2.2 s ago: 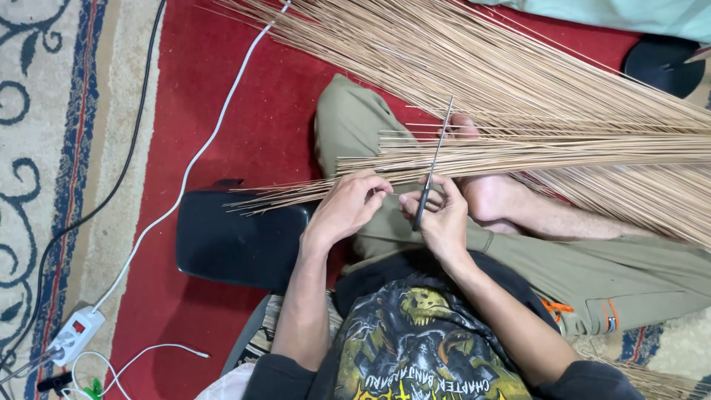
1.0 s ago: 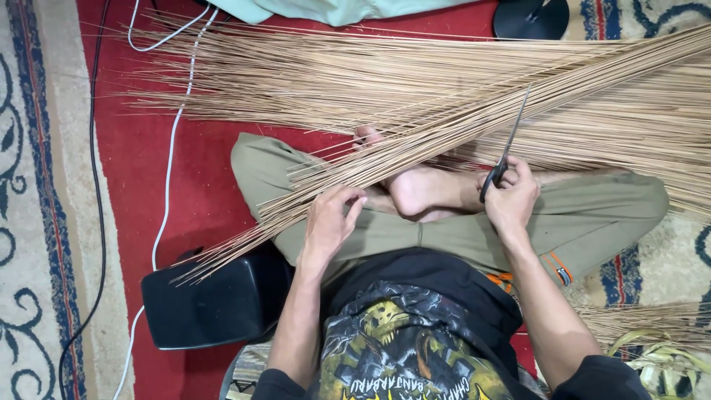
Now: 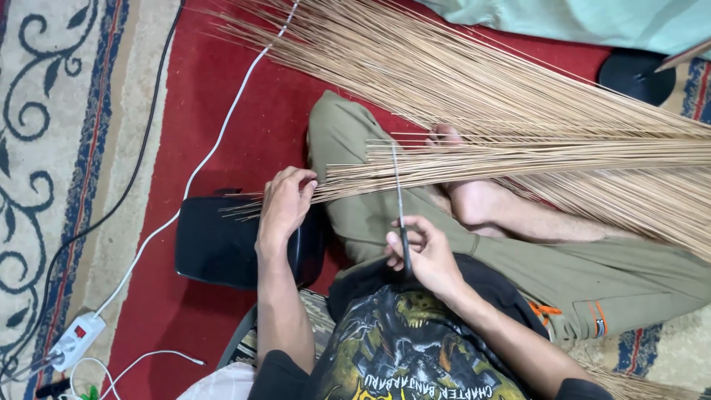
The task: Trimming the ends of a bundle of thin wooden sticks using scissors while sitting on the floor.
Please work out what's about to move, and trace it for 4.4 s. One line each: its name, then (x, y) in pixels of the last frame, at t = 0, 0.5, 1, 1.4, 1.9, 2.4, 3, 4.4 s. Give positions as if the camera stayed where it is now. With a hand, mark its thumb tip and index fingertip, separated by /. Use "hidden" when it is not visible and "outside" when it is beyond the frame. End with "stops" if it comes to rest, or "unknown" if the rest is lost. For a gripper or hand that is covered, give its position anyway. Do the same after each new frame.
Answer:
black-handled scissors: (401, 220) (344, 228) (334, 230) (333, 224) (334, 222) (335, 221) (350, 211) (548, 186)
left hand: (313, 183)/(316, 177) (308, 182)/(313, 178) (311, 180)/(315, 178) (312, 180)/(316, 182) (314, 179)/(317, 182) (314, 178)/(318, 182) (311, 176)/(315, 176) (469, 229)/(474, 221)
right hand: (389, 235)/(393, 224) (339, 238)/(341, 243) (327, 236)/(330, 243) (326, 233)/(330, 238) (325, 233)/(330, 238) (328, 231)/(331, 236) (334, 230)/(344, 221) (521, 202)/(546, 188)

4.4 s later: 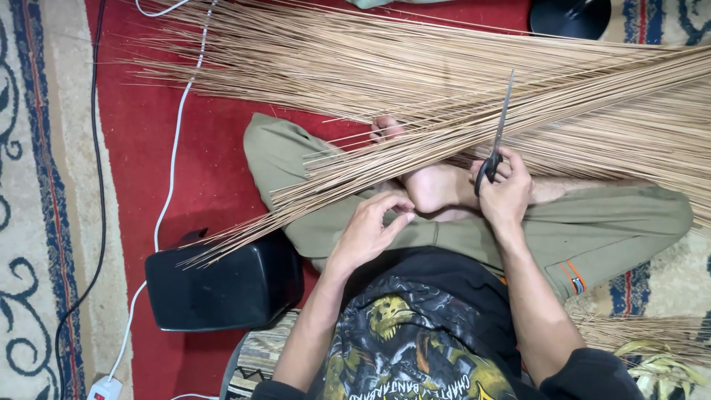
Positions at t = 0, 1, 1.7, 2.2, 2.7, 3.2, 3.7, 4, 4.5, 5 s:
black-handled scissors: (497, 147) (310, 241) (298, 252) (299, 253) (299, 252) (299, 252) (298, 253) (293, 256) (287, 254) (288, 252)
left hand: (411, 218)/(415, 209) (248, 210)/(250, 207) (260, 212)/(264, 208) (262, 218)/(265, 211) (264, 222)/(266, 214) (263, 219)/(266, 214) (256, 215)/(258, 211) stops
right hand: (473, 170)/(495, 149) (304, 259)/(307, 251) (293, 266)/(300, 265) (294, 269)/(301, 266) (293, 268)/(302, 265) (293, 269)/(302, 266) (294, 273)/(300, 268) (289, 274)/(297, 269) (281, 271)/(288, 268) (282, 270)/(290, 265)

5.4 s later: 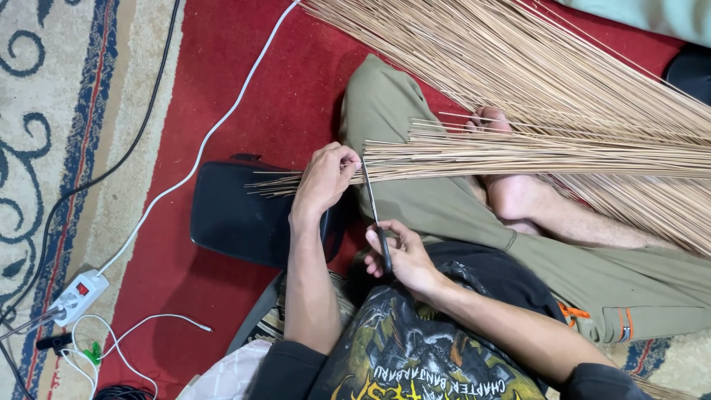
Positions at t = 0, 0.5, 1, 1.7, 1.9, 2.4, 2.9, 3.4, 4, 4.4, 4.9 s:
black-handled scissors: (375, 218) (376, 218) (388, 211) (494, 182) (516, 189) (620, 209) (601, 197) (498, 202) (397, 220) (390, 218) (387, 211)
left hand: (355, 169)/(357, 169) (353, 168)/(356, 167) (353, 158)/(357, 155) (455, 206)/(463, 203) (482, 215)/(490, 212) (502, 191)/(511, 164) (479, 199)/(488, 157) (385, 161)/(384, 151) (360, 161)/(363, 161) stops
right hand: (369, 232)/(368, 231) (368, 234)/(368, 231) (375, 237)/(380, 223) (460, 207)/(483, 186) (483, 217)/(505, 194) (591, 228)/(617, 208) (582, 215)/(603, 197) (479, 228)/(487, 209) (393, 239)/(392, 234) (386, 225)/(384, 230) (382, 221)/(379, 226)

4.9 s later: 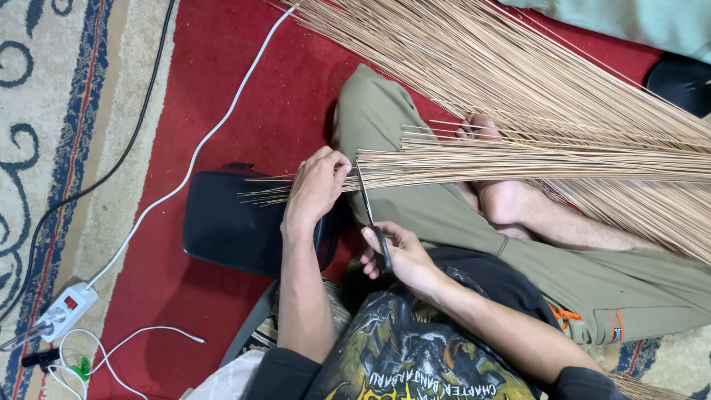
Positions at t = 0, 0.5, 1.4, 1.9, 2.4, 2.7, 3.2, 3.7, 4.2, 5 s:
black-handled scissors: (371, 219) (371, 219) (369, 220) (368, 220) (368, 218) (368, 219) (369, 217) (370, 216) (369, 215) (369, 205)
right hand: (366, 229)/(364, 235) (365, 228)/(363, 234) (363, 228)/(361, 234) (364, 229)/(361, 232) (364, 229)/(359, 230) (364, 230)/(359, 230) (361, 231)/(360, 231) (359, 229)/(362, 232) (357, 231)/(362, 234) (356, 216)/(361, 221)

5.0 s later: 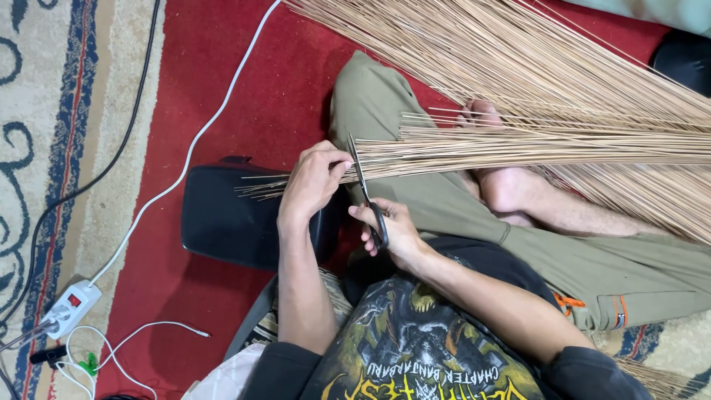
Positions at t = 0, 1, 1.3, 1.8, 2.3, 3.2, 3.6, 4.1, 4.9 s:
black-handled scissors: (367, 197) (458, 167) (473, 175) (634, 221) (637, 210) (481, 193) (380, 221) (369, 212) (367, 208)
thin wooden stick offcut: hidden hidden (433, 195) (535, 208) hidden hidden hidden hidden hidden
left hand: (346, 166)/(353, 164) (398, 185)/(412, 164) (436, 202)/(451, 177) (494, 196)/(510, 187) (474, 180)/(482, 174) (342, 169)/(344, 168) (343, 164)/(344, 165) stops
right hand: (354, 209)/(359, 213) (422, 188)/(441, 169) (445, 204)/(461, 179) (587, 231)/(610, 217) (599, 220)/(621, 210) (454, 217)/(468, 199) (375, 235)/(373, 238) (364, 220)/(361, 229) (359, 216)/(358, 224)

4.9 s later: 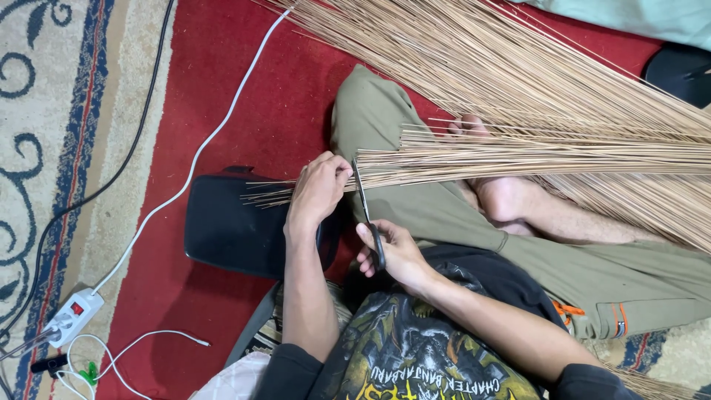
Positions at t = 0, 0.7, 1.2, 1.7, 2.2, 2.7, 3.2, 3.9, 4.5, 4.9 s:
black-handled scissors: (368, 218) (366, 219) (367, 219) (368, 218) (369, 218) (381, 210) (441, 170) (594, 200) (665, 225) (611, 197)
left hand: (348, 175)/(348, 177) (347, 176)/(348, 179) (347, 176)/(347, 178) (349, 176)/(349, 178) (348, 176)/(348, 178) (343, 167)/(350, 165) (390, 193)/(400, 173) (435, 192)/(445, 182) (472, 198)/(480, 173) (463, 206)/(474, 178)
right hand: (360, 225)/(359, 233) (358, 228)/(359, 235) (357, 228)/(359, 235) (357, 233)/(360, 235) (359, 235)/(361, 235) (366, 230)/(373, 223) (408, 192)/(431, 173) (549, 217)/(575, 202) (626, 241)/(653, 226) (581, 214)/(601, 200)

